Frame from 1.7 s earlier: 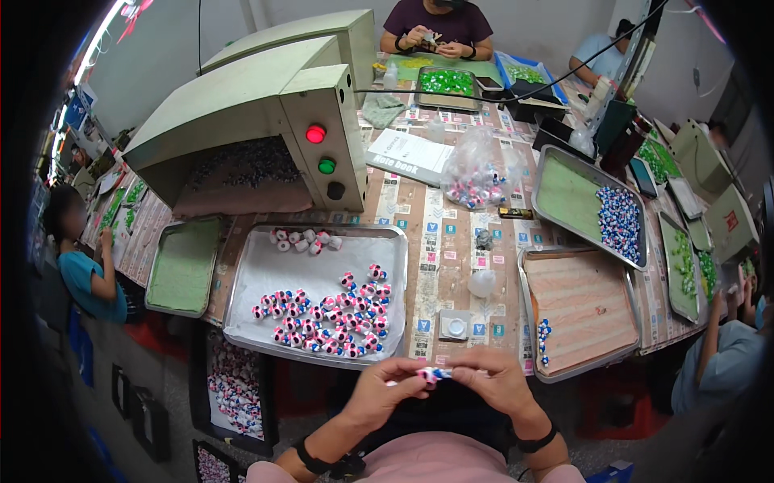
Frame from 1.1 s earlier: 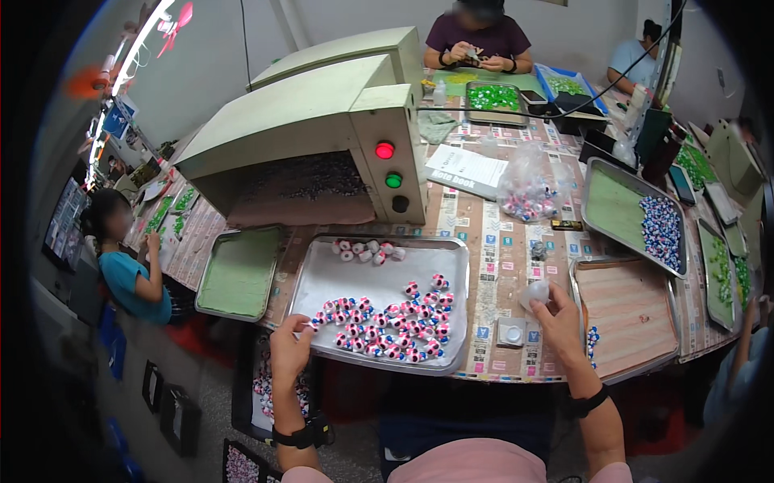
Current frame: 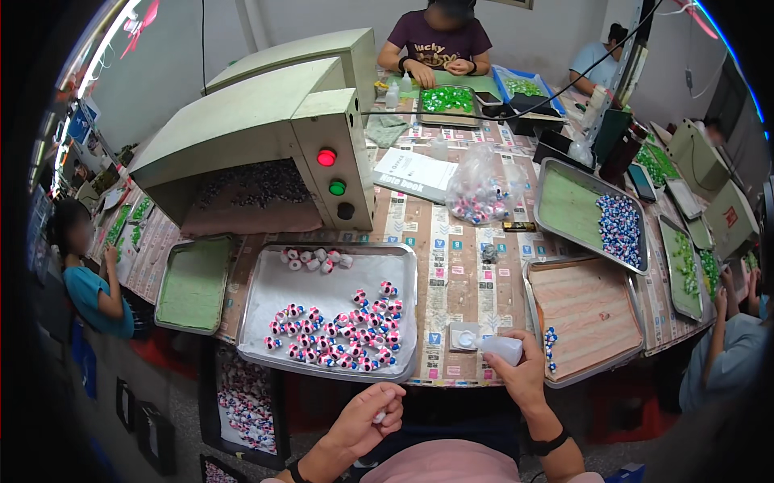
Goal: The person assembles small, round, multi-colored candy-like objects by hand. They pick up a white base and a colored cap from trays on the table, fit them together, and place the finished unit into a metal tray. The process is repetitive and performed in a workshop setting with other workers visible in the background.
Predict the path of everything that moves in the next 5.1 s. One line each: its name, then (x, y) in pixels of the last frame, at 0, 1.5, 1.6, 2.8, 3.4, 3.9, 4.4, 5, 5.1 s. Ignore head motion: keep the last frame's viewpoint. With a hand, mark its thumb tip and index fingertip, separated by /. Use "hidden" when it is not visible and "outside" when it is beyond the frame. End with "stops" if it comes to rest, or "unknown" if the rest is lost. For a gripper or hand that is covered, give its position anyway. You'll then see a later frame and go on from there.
translucent glue bottle: (503, 349) (490, 300) stops
round white and pink base: (379, 417) (389, 390) (393, 390) (444, 376) (443, 371) (446, 375) (443, 379) hidden hidden
small blue cap: hidden hidden hidden (474, 343) (471, 345) (457, 372) (450, 377) hidden hidden
left hand: (389, 392)/(401, 393) (379, 389)/(397, 378) (383, 388)/(401, 377) (438, 379)/(446, 364) (435, 376)/(443, 362) (438, 379)/(443, 365) (435, 383)/(441, 368) (331, 310)/(327, 300) (326, 309)/(321, 298)
right hand: (487, 356)/(503, 341) (545, 334)/(543, 320) (550, 339)/(547, 327) (480, 350)/(478, 337) (474, 349)/(473, 339) (463, 376)/(462, 365) (456, 381)/(453, 370) (471, 382)/(466, 373) (473, 383)/(469, 374)

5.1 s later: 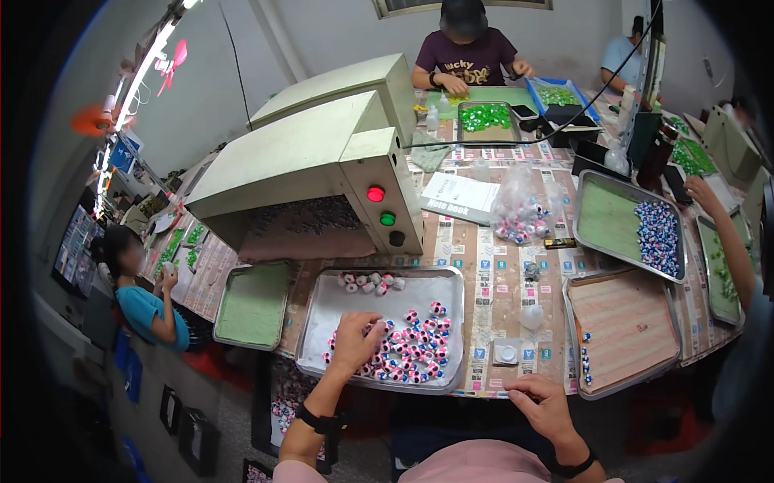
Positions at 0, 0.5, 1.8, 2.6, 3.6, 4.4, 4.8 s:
round white and pink base: hidden hidden (380, 349) (485, 389) (484, 386) (484, 392) (396, 359)
small blue cap: hidden hidden (580, 341) (531, 365) (505, 366) (492, 393) hidden
round white and pink base: hidden hidden (367, 376) (460, 416) (460, 415) (461, 420) hidden
left hand: (380, 326)/(377, 316) (369, 296)/(360, 272) (370, 342)/(386, 339) (476, 389)/(489, 380) (476, 388)/(484, 378) (480, 397)/(488, 385) (398, 366)/(397, 351)
right hand: (512, 395)/(509, 386) (518, 398)/(515, 390) (585, 343)/(583, 332) (533, 370)/(531, 361) (510, 371)/(510, 362) (498, 396)/(496, 386) (515, 382)/(512, 370)

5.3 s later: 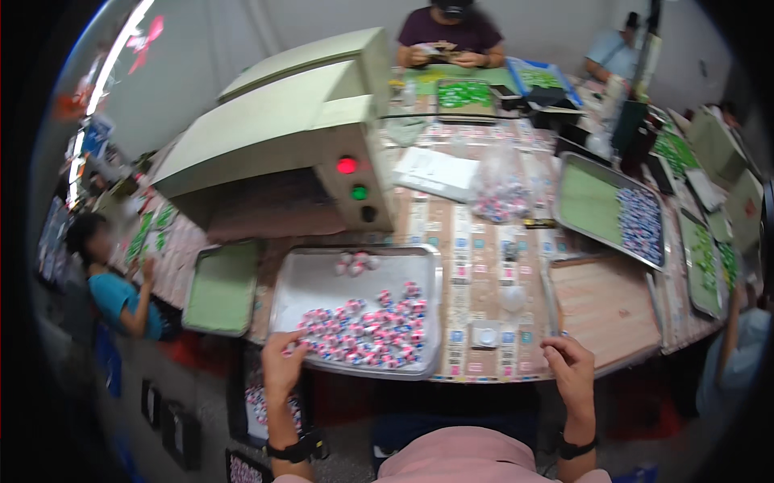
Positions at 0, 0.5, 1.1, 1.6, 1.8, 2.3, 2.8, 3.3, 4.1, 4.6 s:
small blue cap: hidden (561, 347) (567, 341) (505, 350) (498, 344) (489, 338) (474, 366) (471, 377) hidden hidden
left hand: (303, 351)/(299, 335) (362, 364)/(365, 365) (465, 377)/(480, 376) (454, 373)/(470, 364) (453, 379)/(464, 364) (447, 376)/(457, 366) (454, 378)/(461, 366) (457, 384)/(462, 370) (288, 324)/(290, 320) (275, 326)/(279, 329)
right hand: (549, 350)/(547, 343) (568, 350)/(568, 339) (563, 348)/(564, 336) (508, 356)/(506, 345) (501, 348)/(500, 339) (492, 341)/(492, 334) (481, 369)/(480, 358) (476, 381)/(476, 370) (511, 364)/(508, 353) (574, 337)/(573, 325)

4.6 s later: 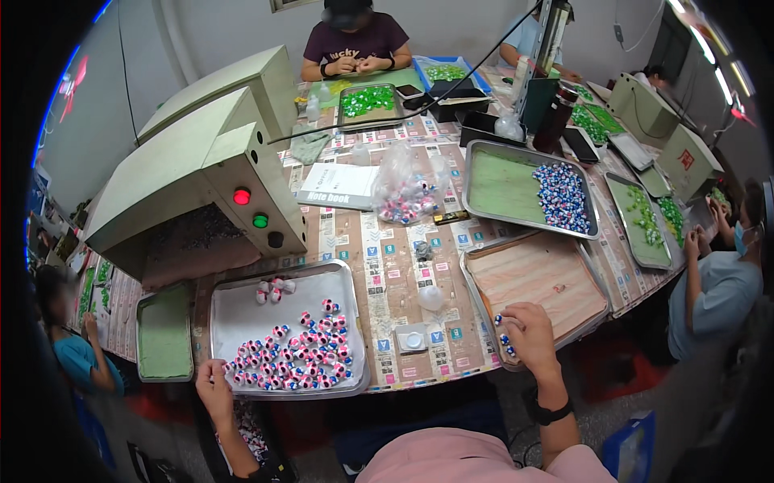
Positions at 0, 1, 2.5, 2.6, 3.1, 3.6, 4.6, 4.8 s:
small blue cap: (499, 319) (432, 343) (409, 385) (409, 385) (382, 384) hidden hidden hidden
left hand: (218, 362)/(223, 364) (381, 388)/(396, 373) (390, 383)/(407, 373) (391, 384)/(407, 375) (356, 378)/(372, 373) (228, 356)/(223, 352) (280, 296)/(273, 284) (263, 297)/(264, 288)
right hand: (511, 324)/(507, 313) (436, 350)/(432, 338) (416, 388)/(408, 376) (416, 390)/(409, 378) (408, 399)/(404, 383) (470, 363)/(468, 355) (522, 342)/(521, 335) (526, 339)/(526, 331)

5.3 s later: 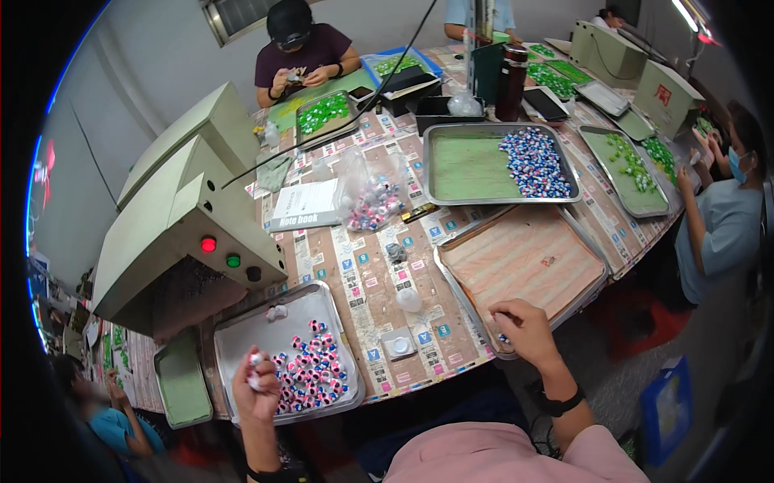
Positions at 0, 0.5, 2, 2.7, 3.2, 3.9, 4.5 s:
round white and pink base: (256, 360) (385, 389) (394, 388) (390, 396) (332, 387) hidden hidden
small blue cap: (495, 316) (454, 347) (392, 389) (393, 395) (338, 389) hidden hidden
round white and pink base: hidden (371, 411) (382, 399) (377, 405) (375, 406) (371, 408) (394, 398)
small blue cap: (503, 338) (503, 338) (503, 338) (503, 338) (504, 336) (504, 334) (440, 380)
round white and pink base: (255, 383) (373, 421) (383, 427) hidden hidden (367, 438) (382, 434)
left hand: (244, 355)/(252, 347) (374, 389)/(385, 378) (387, 398)/(392, 380) (388, 401)/(393, 386) (337, 392)/(327, 381) (359, 402)/(378, 400) (385, 402)/(394, 385)
right hand: (499, 316)/(495, 311) (462, 350)/(453, 336) (404, 388)/(400, 377) (405, 397)/(398, 385) (465, 354)/(459, 346) (509, 339)/(505, 328) (442, 385)/(433, 374)

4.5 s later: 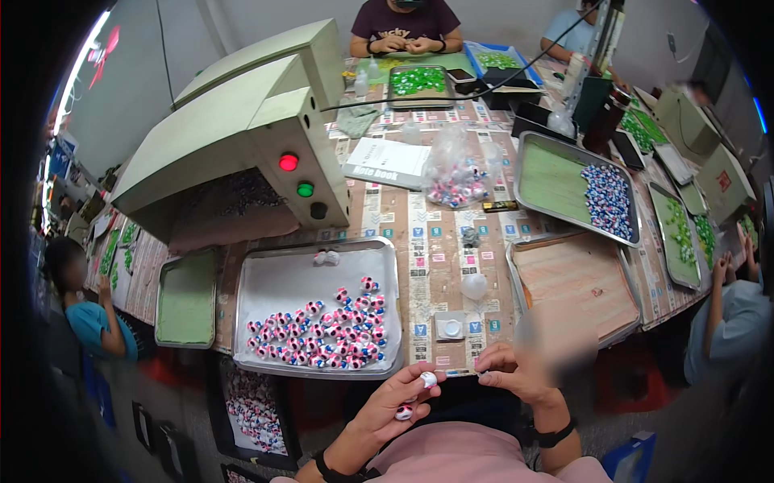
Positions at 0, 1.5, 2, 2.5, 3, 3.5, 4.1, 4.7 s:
round white and pink base: (428, 379) (423, 373) (427, 376) (429, 380) (421, 378) (283, 311) hidden hidden
small blue cap: (480, 372) (436, 363) (434, 375) (433, 380) (424, 378) hidden hidden hidden
round white and pink base: (404, 413) (400, 410) (404, 411) (405, 412) (392, 412) (265, 323) (267, 308) (270, 295)
left hand: (419, 381)/(431, 366) (413, 376)/(425, 365) (418, 379)/(429, 365) (422, 383)/(431, 371) (412, 376)/(424, 371) (287, 314)/(285, 308) (303, 276)/(298, 268) (336, 270)/(331, 249)
right hand: (481, 378)/(475, 364) (449, 365)/(447, 353) (444, 379)/(442, 366) (442, 384)/(440, 372) (437, 379)/(431, 366) (447, 382)/(442, 374) (421, 400)/(416, 390) (427, 404)/(423, 396)

